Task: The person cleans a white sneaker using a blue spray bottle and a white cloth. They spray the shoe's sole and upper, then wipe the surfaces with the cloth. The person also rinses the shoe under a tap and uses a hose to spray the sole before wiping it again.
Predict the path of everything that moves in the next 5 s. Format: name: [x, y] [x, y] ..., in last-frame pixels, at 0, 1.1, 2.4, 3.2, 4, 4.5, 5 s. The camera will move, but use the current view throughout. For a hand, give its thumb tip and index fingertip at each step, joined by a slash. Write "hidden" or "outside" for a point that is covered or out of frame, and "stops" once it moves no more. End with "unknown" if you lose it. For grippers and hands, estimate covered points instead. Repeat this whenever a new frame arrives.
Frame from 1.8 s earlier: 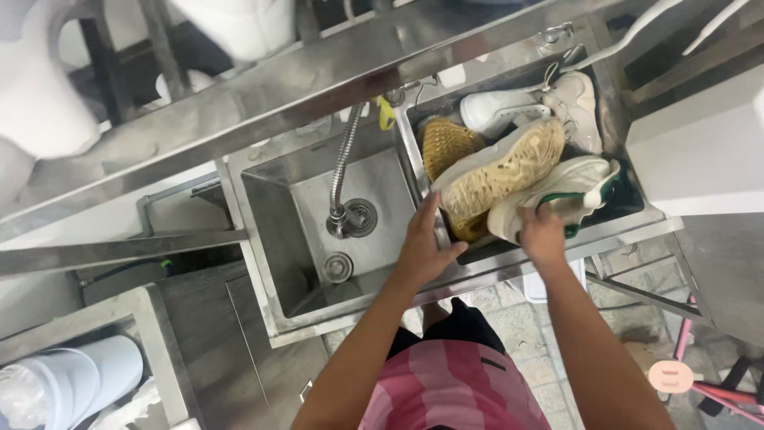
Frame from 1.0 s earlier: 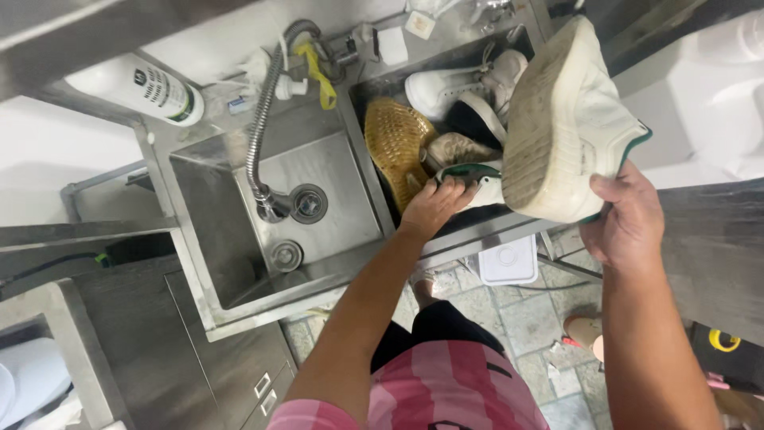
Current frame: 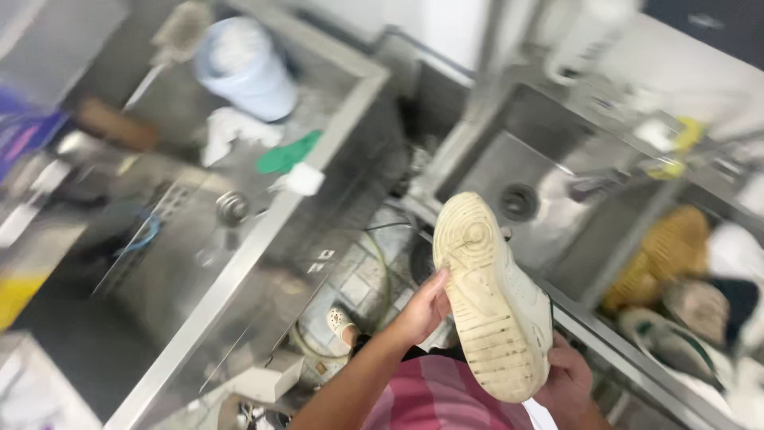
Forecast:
white sneaker with green trim: [492, 299] [365, 188] [353, 175] [367, 202] [394, 156] [400, 159] [389, 164]
left hand: [443, 267]/[469, 260] [331, 158]/[359, 146] [332, 125]/[353, 119] [320, 157]/[342, 146] [326, 126]/[346, 115] [327, 125]/[347, 116] [319, 132]/[348, 124]
right hand: [555, 354]/[520, 319] [374, 224]/[379, 187] [348, 194]/[366, 167] [406, 231]/[415, 211] [401, 165]/[425, 134] [411, 170]/[437, 139] [406, 195]/[431, 155]

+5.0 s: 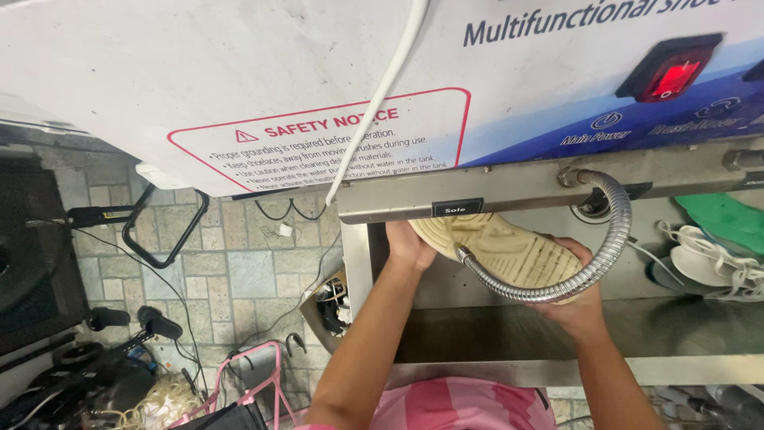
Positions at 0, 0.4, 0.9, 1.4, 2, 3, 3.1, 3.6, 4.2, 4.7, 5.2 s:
white sneaker with green trim: [499, 251] [499, 224] [500, 254] [431, 264] [440, 266] [383, 236] [375, 231] [386, 235] [424, 278] [498, 313] [494, 244]
left hand: [392, 190]/[430, 176] [392, 154]/[421, 143] [388, 202]/[420, 189] [394, 301]/[373, 265] [462, 337]/[408, 270] [304, 242]/[313, 225] [304, 237]/[312, 221] [305, 236]/[316, 219] [352, 324]/[342, 287] [443, 329]/[427, 265] [439, 258]/[424, 209]
right hand: [528, 301]/[555, 241] [501, 255]/[539, 201] [531, 305]/[559, 243] [509, 214]/[481, 205] [448, 171]/[419, 172] [436, 241]/[437, 208] [436, 233]/[436, 200] [445, 236]/[445, 205] [485, 275]/[489, 219] [480, 264]/[464, 248] [575, 214]/[524, 210]

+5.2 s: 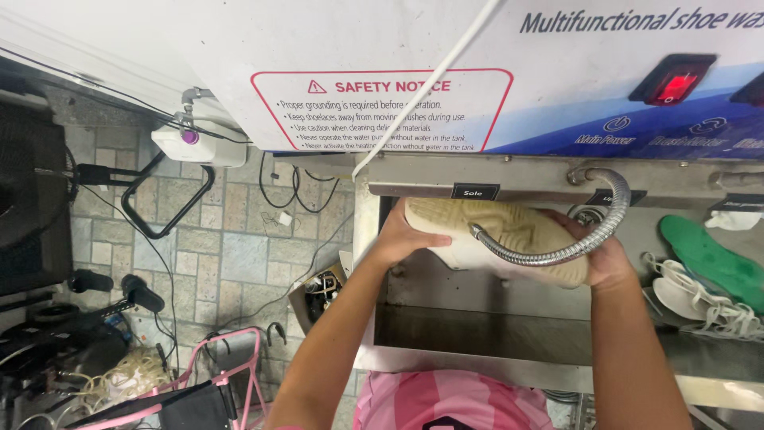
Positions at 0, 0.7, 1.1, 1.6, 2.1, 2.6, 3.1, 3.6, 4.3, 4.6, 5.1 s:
white sneaker with green trim: [499, 239] [497, 224] [497, 222] [492, 223] [482, 225] [498, 271] [499, 238] [506, 232] [501, 236] [488, 241] [415, 216]
left hand: [449, 243]/[440, 199] [445, 218]/[435, 187] [447, 214]/[436, 183] [429, 185]/[427, 172] [424, 193]/[423, 194] [429, 207]/[454, 210] [431, 233]/[434, 200] [444, 199]/[442, 182] [445, 236]/[443, 207] [432, 269]/[417, 207] [385, 219]/[360, 183]
right hand: [575, 220]/[529, 215] [556, 222]/[541, 196] [560, 218]/[546, 193] [542, 219]/[537, 204] [514, 219]/[512, 219] [529, 313]/[543, 261] [567, 237]/[560, 222] [568, 219]/[563, 209] [572, 237]/[567, 218] [571, 252]/[560, 224] [504, 176]/[480, 165]

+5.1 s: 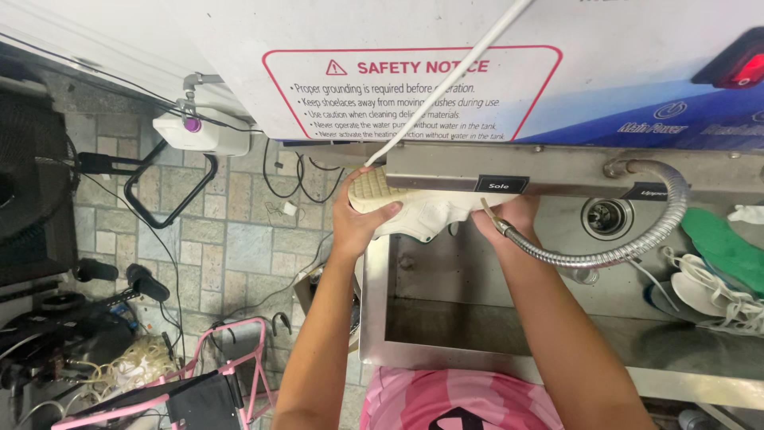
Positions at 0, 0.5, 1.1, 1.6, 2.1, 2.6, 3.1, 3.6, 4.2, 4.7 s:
white sneaker with green trim: [430, 205] [419, 205] [427, 204] [422, 203] [424, 204] [430, 216] [421, 218] [455, 272] [462, 226] [453, 235]
left hand: [399, 209]/[372, 170] [401, 198]/[374, 168] [402, 206]/[375, 168] [406, 196]/[375, 166] [403, 213]/[375, 172] [400, 241]/[367, 197] [391, 247]/[355, 201] [464, 349]/[408, 290] [486, 268]/[422, 217] [474, 287]/[413, 233]
right hand: [525, 163]/[499, 150] [521, 150]/[489, 132] [522, 156]/[495, 146] [507, 137]/[482, 125] [516, 161]/[494, 146] [525, 164]/[491, 148] [502, 164]/[477, 161] [511, 188]/[458, 187] [502, 121]/[474, 121] [496, 144]/[466, 139]

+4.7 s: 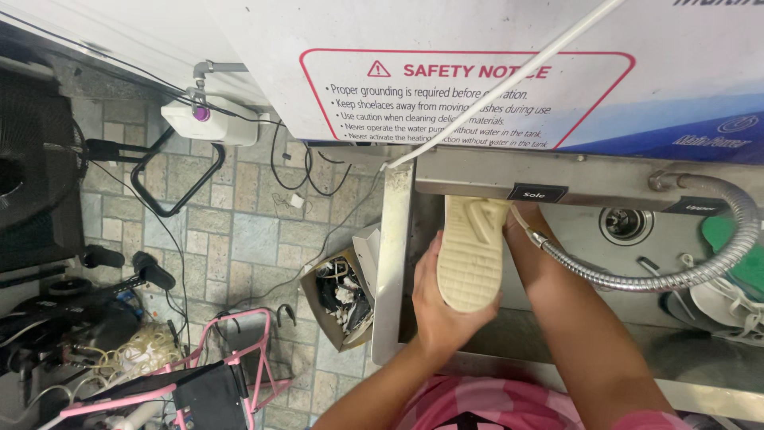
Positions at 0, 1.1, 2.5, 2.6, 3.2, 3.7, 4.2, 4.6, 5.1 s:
white sneaker with green trim: [473, 236] [523, 235] [513, 232] [523, 252] [578, 306] [469, 263] [432, 222] [425, 212] [427, 216]
left hand: [495, 293]/[434, 236] [474, 194]/[492, 196] [467, 196]/[488, 185] [473, 228]/[495, 212] [489, 270]/[487, 238] [451, 332]/[425, 297] [417, 253]/[423, 240] [400, 213]/[417, 206] [394, 224]/[416, 215]
right hand: [520, 143]/[488, 135] [543, 270]/[531, 240] [537, 266]/[533, 223] [570, 304]/[557, 254] [677, 366]/[648, 289] [531, 198]/[497, 192] [482, 148]/[461, 142] [490, 145]/[463, 141] [493, 138]/[463, 134]

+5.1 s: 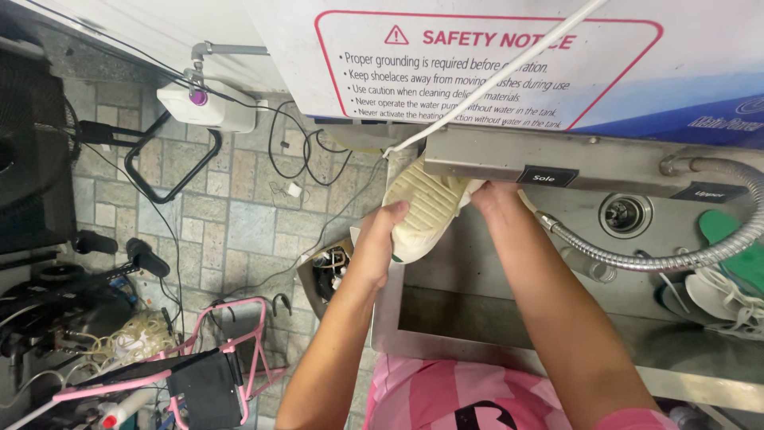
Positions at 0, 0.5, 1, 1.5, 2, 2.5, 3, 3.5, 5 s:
white sneaker with green trim: [430, 203] [427, 211] [431, 201] [435, 223] [560, 313] [562, 422] outside [670, 412] [562, 404]
small clear glass jar: [591, 266] [591, 266] [591, 266] [591, 266] hidden hidden hidden hidden [598, 287]
left hand: [398, 209]/[419, 202] [397, 233]/[416, 217] [396, 185]/[426, 187] [384, 234]/[408, 228] [478, 356]/[495, 300] outside outside outside/[645, 402] [504, 393]/[530, 368]
right hand: [498, 125]/[468, 121] [486, 132]/[462, 129] [501, 120]/[474, 117] [512, 157]/[495, 153] [654, 312]/[664, 274] outside/[579, 410] outside outside/[654, 417] [589, 299]/[584, 272]

